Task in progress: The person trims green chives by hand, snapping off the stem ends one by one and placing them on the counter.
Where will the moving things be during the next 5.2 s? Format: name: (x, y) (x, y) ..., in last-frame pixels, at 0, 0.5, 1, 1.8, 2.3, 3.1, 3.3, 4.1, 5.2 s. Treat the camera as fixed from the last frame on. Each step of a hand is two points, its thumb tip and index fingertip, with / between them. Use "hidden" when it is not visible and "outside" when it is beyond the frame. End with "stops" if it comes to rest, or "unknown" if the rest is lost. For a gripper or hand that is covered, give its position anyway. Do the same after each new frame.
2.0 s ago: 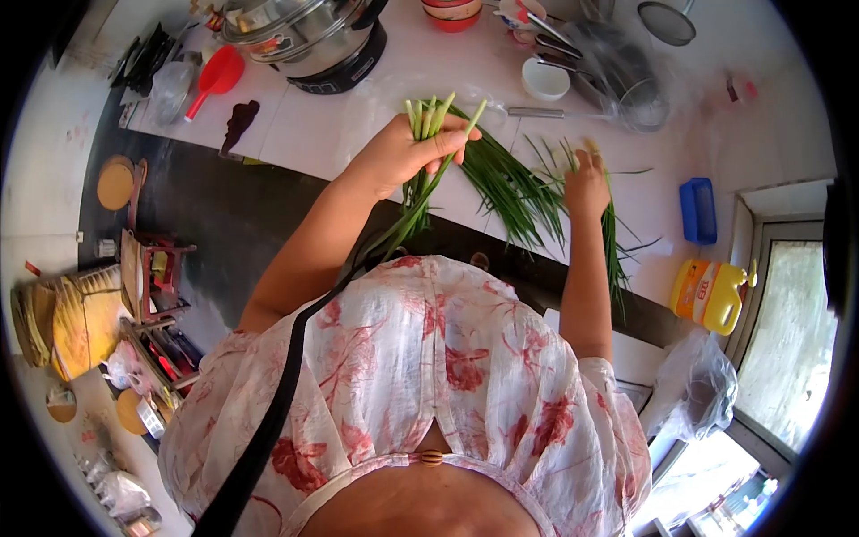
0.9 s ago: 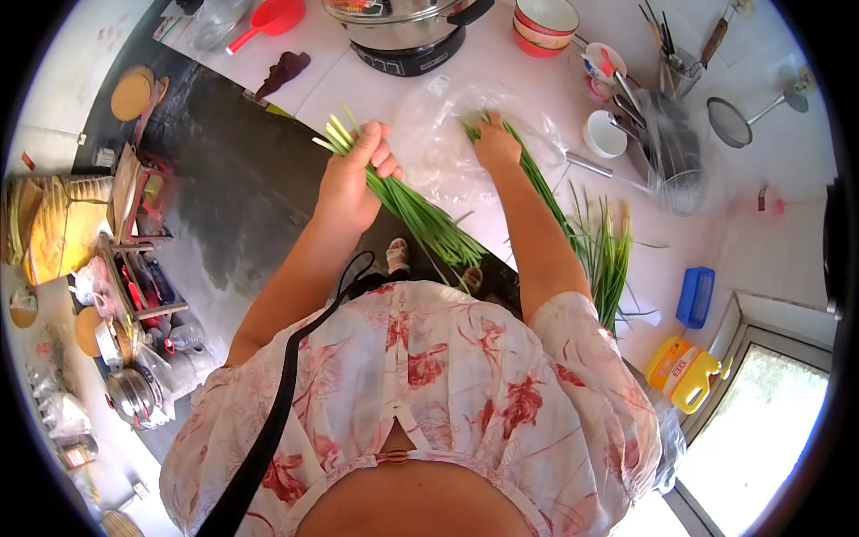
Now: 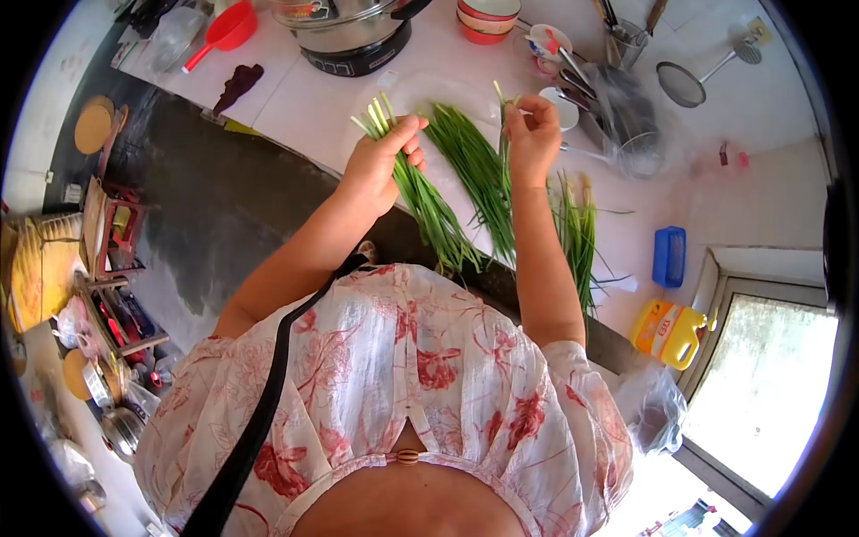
bunch of green chives: (412, 181) (451, 171) (463, 167) (483, 180) (490, 190) (474, 195) (470, 197) (476, 191) (472, 174)
single chive stalk: (505, 150) (492, 136) (513, 128) (517, 158) (529, 158) (509, 173) (505, 180) (499, 177) (509, 141)
left hand: (413, 118)/(420, 124) (476, 119)/(474, 119) (512, 130)/(510, 123) (526, 151)/(522, 150) (535, 162)/(532, 161) (522, 167)/(516, 176) (521, 176)/(513, 181) (511, 158)/(515, 156) (521, 130)/(517, 131)
right hand: (510, 108)/(515, 103) (508, 118)/(516, 105) (522, 135)/(528, 125) (608, 171)/(612, 165) (540, 152)/(535, 154) (560, 162)/(564, 163) (580, 168)/(584, 170) (645, 149)/(613, 134) (499, 160)/(507, 144)

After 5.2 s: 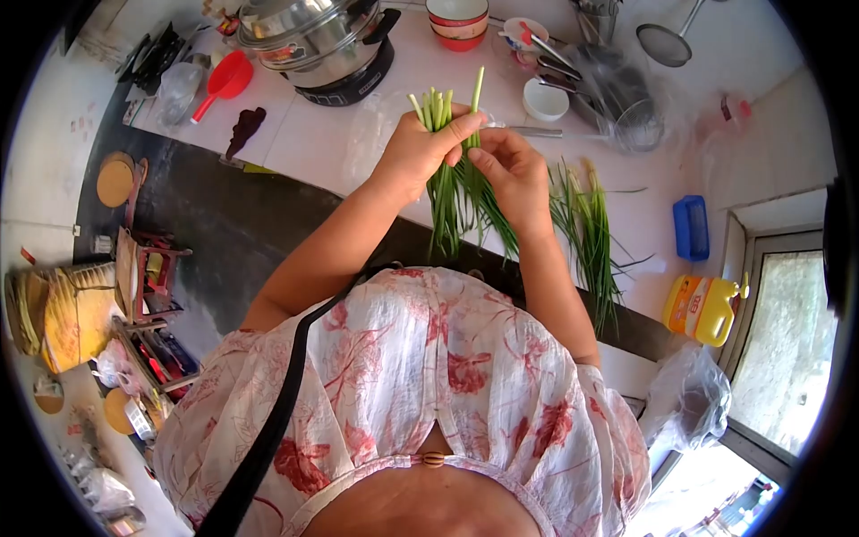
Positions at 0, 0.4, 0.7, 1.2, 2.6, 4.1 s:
single chive stalk: (474, 134) (481, 136) (478, 140) (481, 145) (494, 151) (478, 138)
left hand: (477, 120)/(479, 123) (475, 126)/(479, 127) (478, 128)/(474, 126) (480, 136)/(478, 136) (427, 102)/(476, 120) (457, 165)/(483, 82)
right hand: (470, 155)/(476, 138) (484, 148)/(478, 141) (489, 140)/(490, 136) (495, 141)/(502, 130) (516, 118)/(501, 117) (477, 147)/(481, 136)

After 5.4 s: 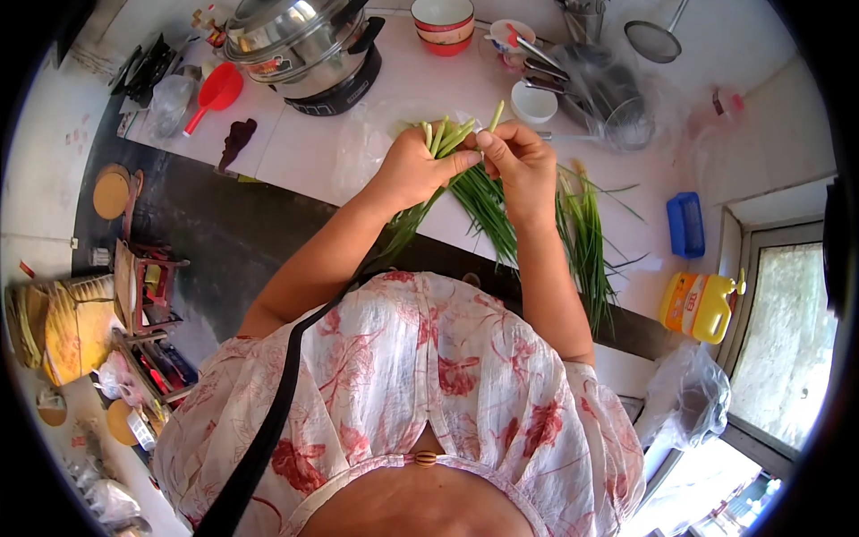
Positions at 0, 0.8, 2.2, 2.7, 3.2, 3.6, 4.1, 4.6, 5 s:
bunch of green chives: (424, 185) (429, 197) (339, 198) (379, 178) (431, 179) (430, 179) (418, 184) (410, 189) (422, 194)
single chive stalk: (481, 146) (463, 160) hidden hidden hidden hidden hidden hidden hidden
single chive stalk: hidden hidden hidden (478, 141) (479, 136) (481, 144) (458, 156) (451, 159) (464, 164)
left hand: (478, 155)/(474, 145) (468, 162)/(470, 167) (308, 139)/(317, 140) (389, 127)/(397, 128) (471, 136)/(470, 135) (473, 137)/(472, 139) (464, 147)/(461, 150) (451, 150)/(451, 159) (468, 164)/(469, 166)
right hand: (481, 134)/(483, 138) (504, 138)/(503, 145) (423, 153)/(420, 134) (479, 110)/(487, 99) (499, 115)/(493, 96) (482, 130)/(482, 127) (494, 136)/(500, 132) (569, 167)/(573, 164) (475, 141)/(476, 146)

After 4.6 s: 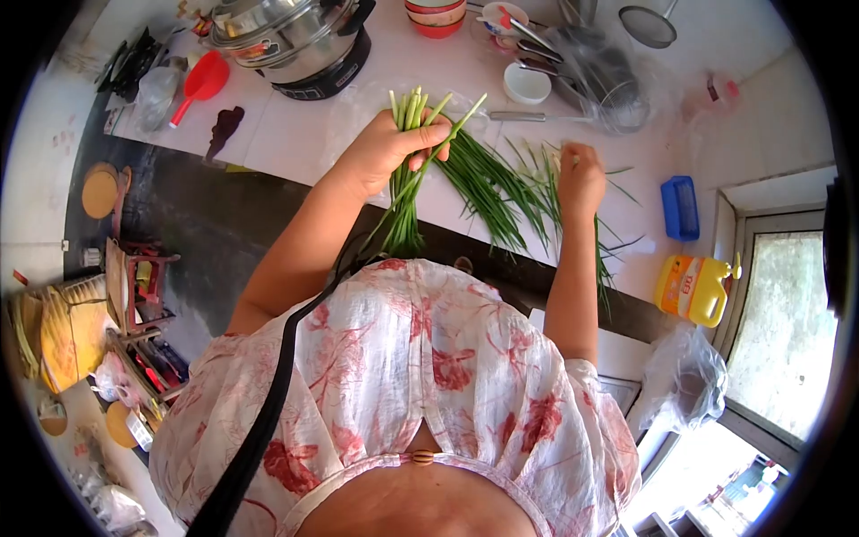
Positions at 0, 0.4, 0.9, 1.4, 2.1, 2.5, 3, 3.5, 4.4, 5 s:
bunch of green chives: (405, 169) (418, 174) (415, 175) (404, 167) (335, 174) (313, 197) (351, 184) (397, 167) (404, 178) (409, 179)
single chive stalk: (447, 138) (461, 143) (448, 144) (427, 138) hidden hidden hidden hidden hidden hidden
single chive stalk: hidden hidden hidden hidden hidden hidden hidden (417, 118) (459, 142) (456, 150)
left hand: (447, 129)/(447, 138) (466, 142)/(466, 145) (458, 136)/(456, 138) (430, 113)/(438, 124) (307, 109)/(319, 115) (285, 143)/(296, 148) (340, 125)/(348, 130) (426, 122)/(424, 117) (457, 150)/(450, 147) (459, 150)/(454, 155)
right hand: (566, 148)/(570, 145) (472, 119)/(473, 125) (467, 122)/(458, 127) (526, 143)/(531, 139) (438, 135)/(438, 132) (409, 142)/(415, 141) (451, 164)/(455, 160) (454, 152)/(460, 148) (471, 138)/(473, 146) (565, 125)/(556, 134)

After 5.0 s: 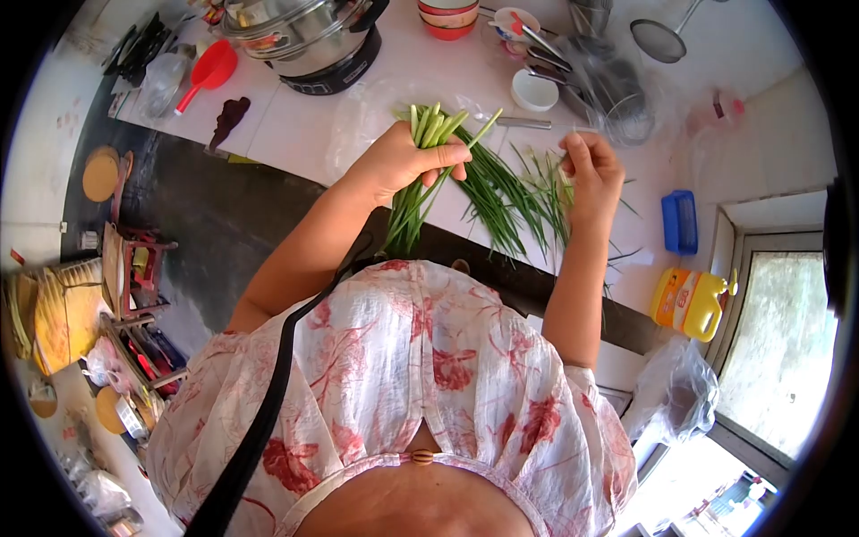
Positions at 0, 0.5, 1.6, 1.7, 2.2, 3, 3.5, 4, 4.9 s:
bunch of green chives: (415, 180) (423, 179) (419, 181) (419, 182) (419, 184) (372, 160) (339, 172) (327, 178) (406, 166)
single chive stalk: (463, 153) (471, 151) (463, 155) (463, 156) (462, 164) (383, 125) hidden hidden hidden
left hand: (467, 154)/(461, 159) (474, 150)/(470, 161) (473, 158)/(465, 155) (473, 160)/(465, 157) (469, 164)/(467, 170) (378, 100)/(390, 102) (320, 110)/(330, 117) (317, 124)/(325, 126) (436, 119)/(438, 119)
right hand: (572, 134)/(563, 143) (500, 138)/(498, 134) (483, 142)/(481, 144) (485, 143)/(481, 144) (505, 143)/(507, 145) (554, 186)/(555, 186) (418, 153)/(417, 147) (430, 147)/(428, 139) (457, 135)/(455, 124)

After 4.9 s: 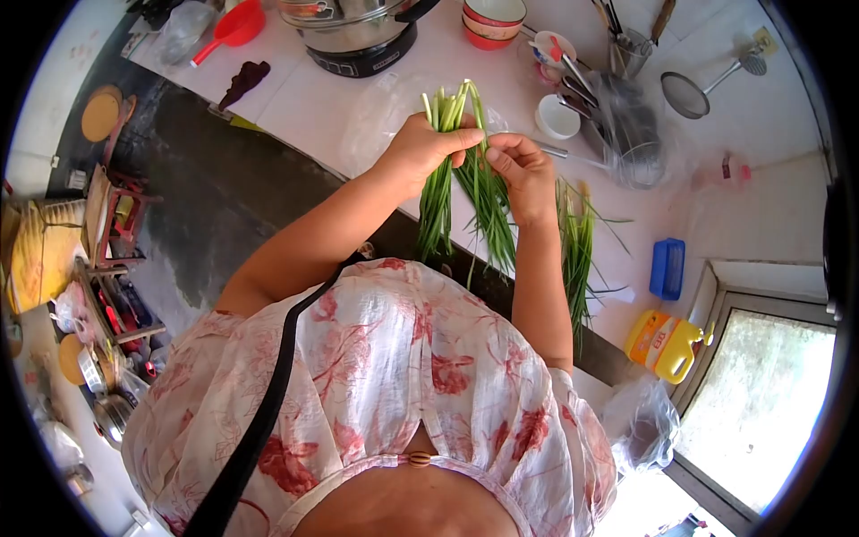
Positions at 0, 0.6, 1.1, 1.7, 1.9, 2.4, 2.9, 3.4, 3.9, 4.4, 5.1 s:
bunch of green chives: (438, 172) (427, 156) (440, 160) (444, 171) (436, 162) (427, 160) (448, 181) (446, 185) (448, 181) (441, 182) (446, 188)
single chive stalk: (482, 140) (460, 127) (481, 132) (482, 141) (466, 121) (447, 109) (500, 159) (497, 166) (502, 164) (493, 161) (495, 170)
left hand: (480, 133)/(478, 132) (460, 110)/(462, 112) (476, 119)/(478, 116) (486, 132)/(483, 131) (474, 110)/(471, 108) (453, 95)/(450, 90) (499, 160)/(495, 159) (498, 167)/(494, 173) (502, 168)/(497, 172) (494, 168)/(488, 166) (498, 172)/(493, 177)
right hand: (491, 151)/(491, 140) (524, 148)/(526, 142) (484, 149)/(486, 144) (498, 154)/(488, 152) (489, 175)/(480, 160) (523, 176)/(490, 158) (511, 167)/(518, 162) (587, 174)/(591, 172) (511, 163)/(504, 163) (505, 163)/(502, 162) (523, 166)/(527, 165)

